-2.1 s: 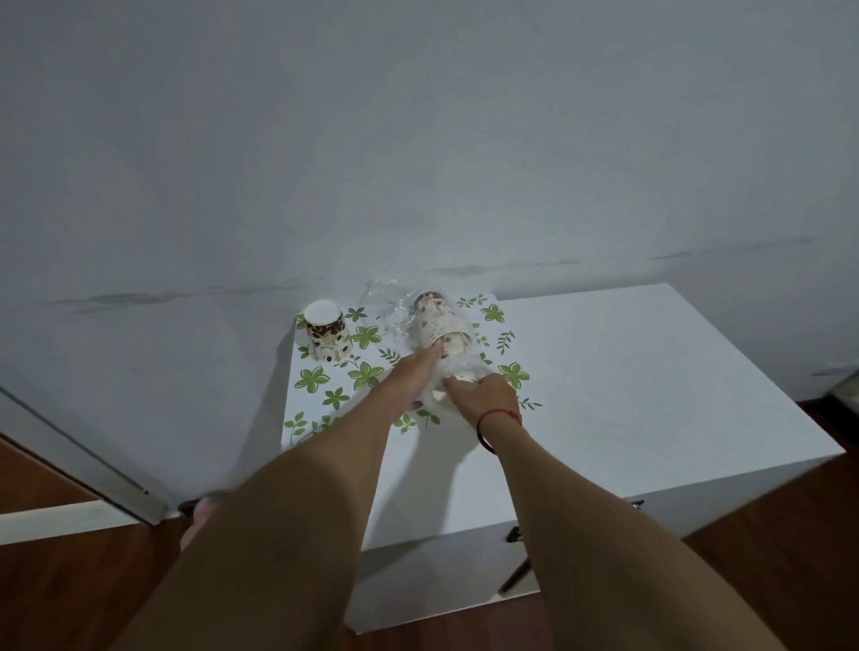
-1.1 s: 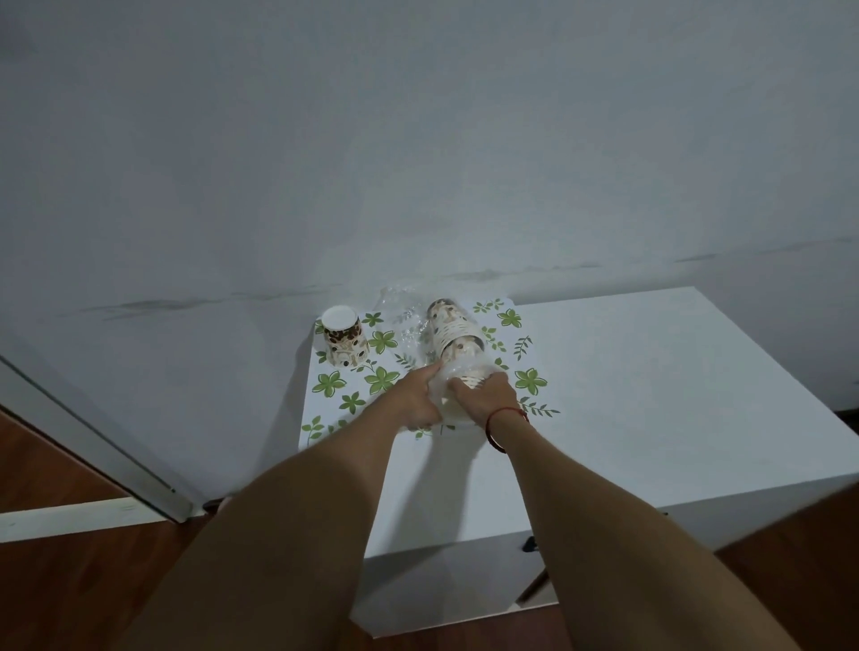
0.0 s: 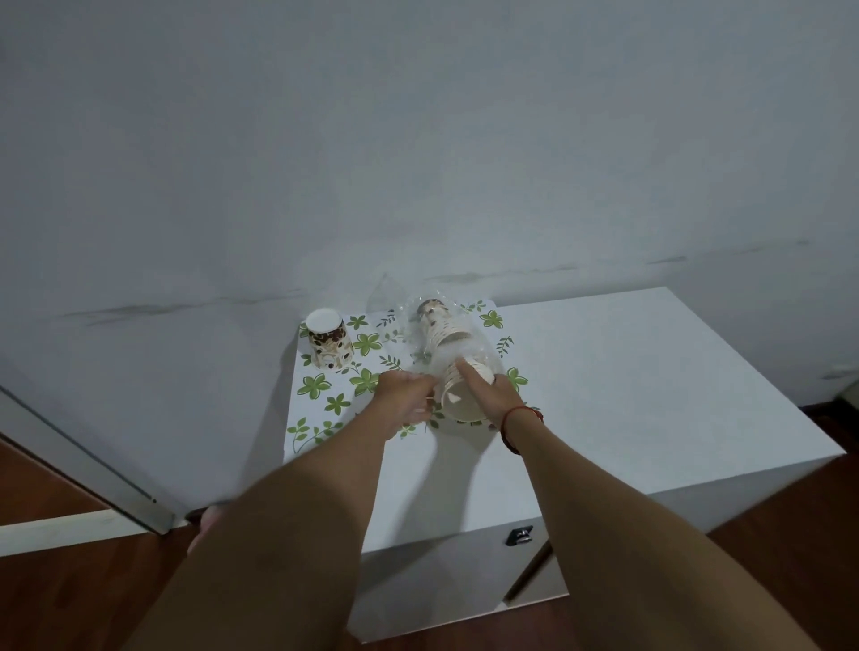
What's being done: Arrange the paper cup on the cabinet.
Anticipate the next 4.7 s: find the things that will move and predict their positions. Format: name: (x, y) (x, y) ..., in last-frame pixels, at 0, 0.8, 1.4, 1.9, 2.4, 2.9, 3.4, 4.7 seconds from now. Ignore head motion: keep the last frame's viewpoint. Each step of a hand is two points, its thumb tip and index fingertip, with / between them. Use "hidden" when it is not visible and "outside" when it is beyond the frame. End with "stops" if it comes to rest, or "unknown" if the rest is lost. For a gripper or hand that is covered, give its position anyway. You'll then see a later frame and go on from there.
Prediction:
stack of patterned paper cups: (462, 380) (377, 414) (312, 271) (331, 325) stops
stack of patterned paper cups: (438, 325) (438, 325) (438, 325) (438, 325) (438, 325) (454, 363) (453, 364) (445, 355)
clear plastic wrapper: (438, 336) (428, 341) (428, 341) (428, 341) (417, 341) (448, 376) (454, 378) (435, 363)
left hand: (439, 383)/(432, 390) (341, 398)/(371, 419) (275, 224)/(297, 252) (319, 303)/(319, 322) (329, 336)/(328, 362) (451, 372)/(442, 343) (440, 388)/(441, 356) (414, 391)/(418, 349)
right hand: (454, 360)/(474, 374) (365, 455)/(395, 412) (296, 309)/(333, 267) (314, 344)/(340, 324) (400, 358)/(433, 334) (477, 399)/(501, 378) (480, 416)/(479, 412) (447, 389)/(445, 393)

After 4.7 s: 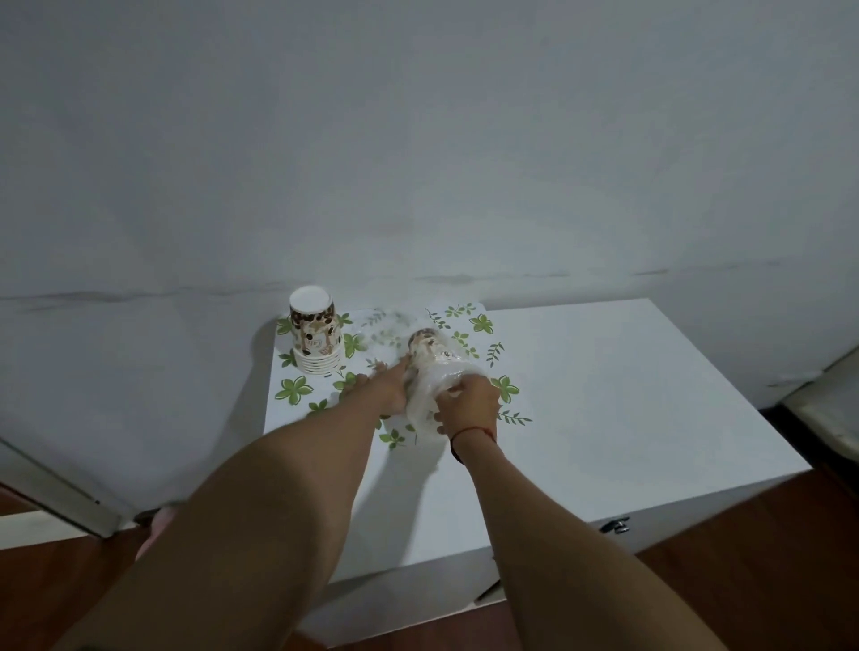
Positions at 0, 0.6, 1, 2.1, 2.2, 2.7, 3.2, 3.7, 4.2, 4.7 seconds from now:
stack of patterned paper cups: (434, 360) (436, 353) (430, 368) (443, 403) (445, 403) (448, 402) (433, 393) (439, 386) (447, 379) (443, 398)
clear plastic wrapper: (427, 369) (430, 355) (423, 356) (427, 364) (428, 364) (427, 364) (423, 354) (432, 351) (437, 342) (443, 335)
left hand: (402, 398)/(407, 352) (405, 365)/(408, 362) (394, 375)/(401, 369) (447, 355)/(400, 358) (449, 359)/(397, 355) (453, 357)/(409, 352) (431, 358)/(401, 353) (406, 385)/(417, 389) (403, 382)/(417, 396) (404, 364)/(408, 389)
right hand: (443, 400)/(440, 404) (447, 378)/(449, 374) (428, 385)/(436, 387) (431, 404)/(460, 412) (443, 402)/(466, 415) (450, 394)/(478, 405) (431, 387)/(451, 405) (430, 379)/(455, 400) (445, 366)/(466, 387) (435, 370)/(461, 386)

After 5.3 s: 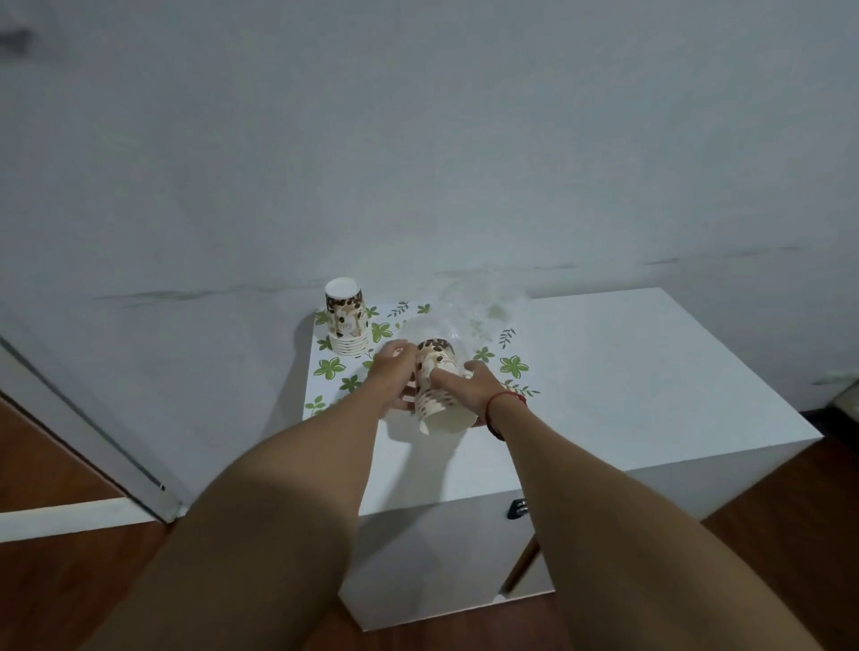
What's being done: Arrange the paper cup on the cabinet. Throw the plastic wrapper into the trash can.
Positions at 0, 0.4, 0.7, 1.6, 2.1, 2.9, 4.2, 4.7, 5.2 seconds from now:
stack of patterned paper cups: (440, 385) (423, 344) (376, 269) (342, 295) (339, 292) (339, 294) (339, 294) hidden hidden
clear plastic wrapper: (466, 313) (490, 319) (490, 319) (490, 319) (473, 329) (419, 378) (231, 439) (288, 501) (304, 518)
left hand: (413, 353)/(419, 350) (399, 310)/(410, 325) (355, 211)/(354, 246) (325, 267)/(322, 279) (348, 306)/(337, 324) (379, 356)/(375, 369) (191, 415)/(201, 433) (272, 493)/(272, 502) (283, 507)/(282, 511)
right hand: (424, 372)/(453, 370) (408, 361)/(432, 331) (359, 297)/(390, 252) (343, 299)/(354, 292) (434, 316)/(449, 324) (447, 345)/(474, 357) (229, 430)/(240, 430) (286, 491)/(301, 475) (301, 517)/(324, 504)

